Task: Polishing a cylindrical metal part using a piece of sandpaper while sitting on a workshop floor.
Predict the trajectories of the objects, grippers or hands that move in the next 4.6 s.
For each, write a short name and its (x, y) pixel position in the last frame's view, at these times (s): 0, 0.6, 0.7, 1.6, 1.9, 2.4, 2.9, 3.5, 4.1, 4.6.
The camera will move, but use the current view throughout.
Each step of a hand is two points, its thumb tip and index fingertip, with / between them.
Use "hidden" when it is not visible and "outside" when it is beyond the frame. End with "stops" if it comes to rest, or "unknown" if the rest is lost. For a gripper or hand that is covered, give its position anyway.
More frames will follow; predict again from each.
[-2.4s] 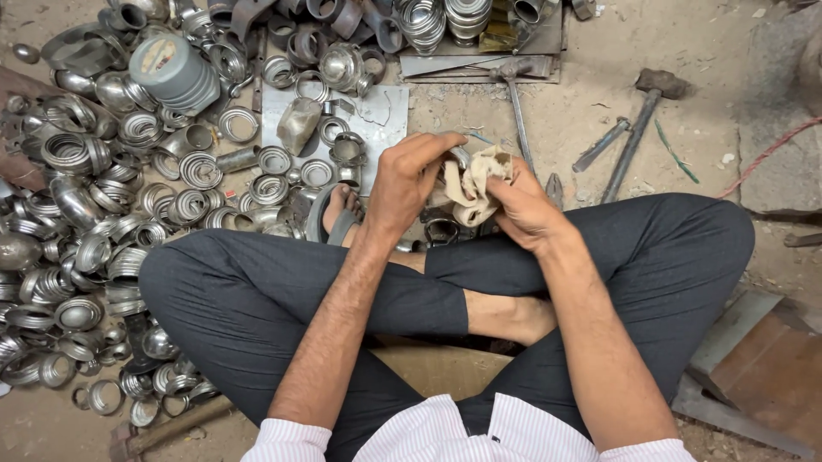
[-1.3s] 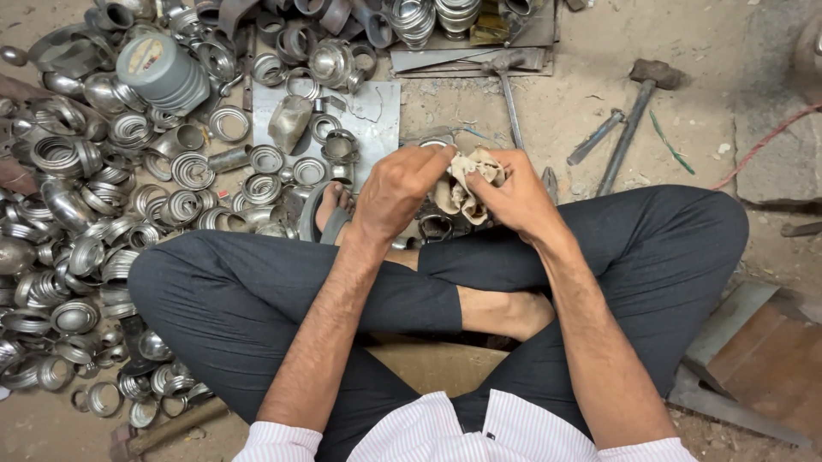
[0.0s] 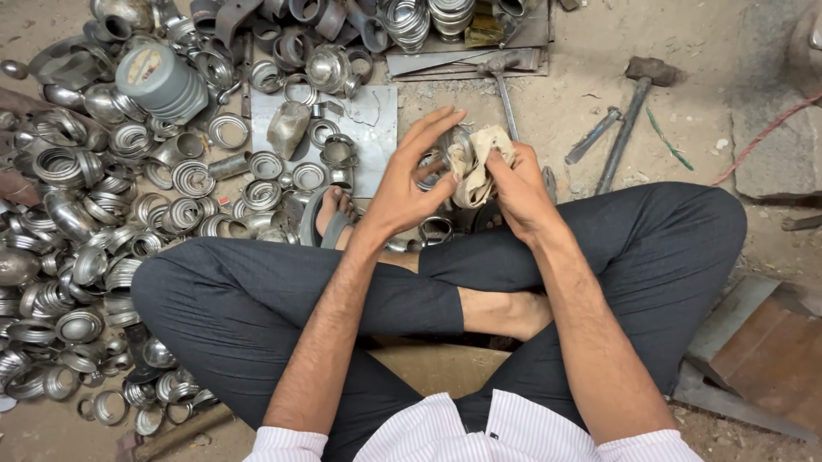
beige polishing cloth: (480, 164) (458, 169) (457, 169) (469, 162) (442, 167) (452, 167) (486, 162) (505, 162) (504, 142) (541, 87)
ridged steel ring: (459, 148) (459, 137) (460, 139) (458, 142) (451, 145) (449, 151) (456, 154) (399, 119) (434, 140) (396, 118)
left hand: (455, 179)/(461, 114) (462, 158)/(460, 113) (466, 164)/(461, 114) (464, 162)/(458, 131) (458, 163)/(454, 137) (472, 182)/(449, 124) (470, 189)/(448, 124) (430, 142)/(380, 92) (459, 168)/(418, 93) (420, 134)/(379, 101)
right hand: (485, 146)/(468, 153) (470, 163)/(463, 159) (473, 156)/(466, 155) (474, 157)/(471, 159) (464, 164)/(463, 170) (475, 166)/(467, 165) (478, 164)/(470, 162) (547, 119)/(497, 114) (561, 119)/(538, 104) (534, 134)/(566, 88)

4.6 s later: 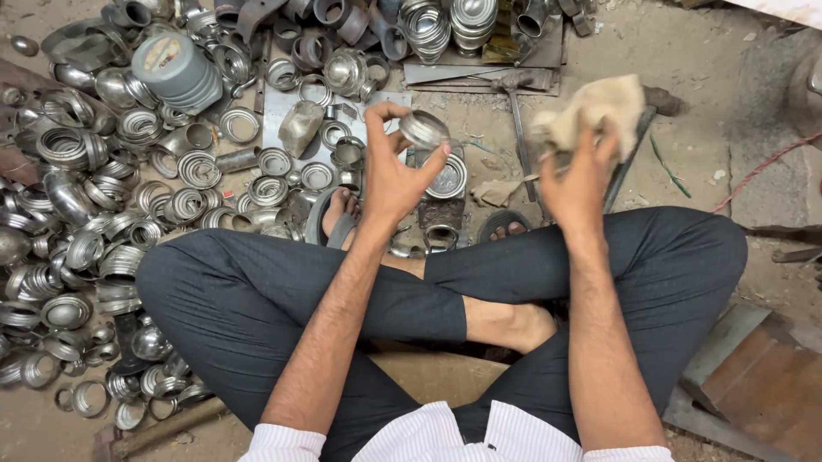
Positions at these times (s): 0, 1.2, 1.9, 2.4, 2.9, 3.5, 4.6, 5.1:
beige polishing cloth: (593, 113) (482, 112) (482, 112) (482, 112) (482, 112) (541, 141) (594, 118) (720, 133)
ridged steel ring: (424, 130) (467, 27) (488, 0) outside outside stops
ridged steel ring: (444, 176) (444, 176) (449, 180) (450, 181) (449, 168) (453, 170) (458, 164) (493, 176)
left hand: (445, 147)/(408, 113) (488, 222)/(468, 144) (466, 208)/(461, 156) (466, 208)/(461, 157) (470, 195)/(451, 139) (474, 195)/(454, 141) (447, 150)/(456, 137) (476, 152)/(485, 139)
right hand: (550, 155)/(584, 114) (467, 52)/(468, 35) (492, 35)/(491, 18) (493, 27)/(485, 5) (504, 57)/(509, 25) (550, 132)/(556, 129) (484, 172)/(480, 134) (507, 156)/(519, 136)

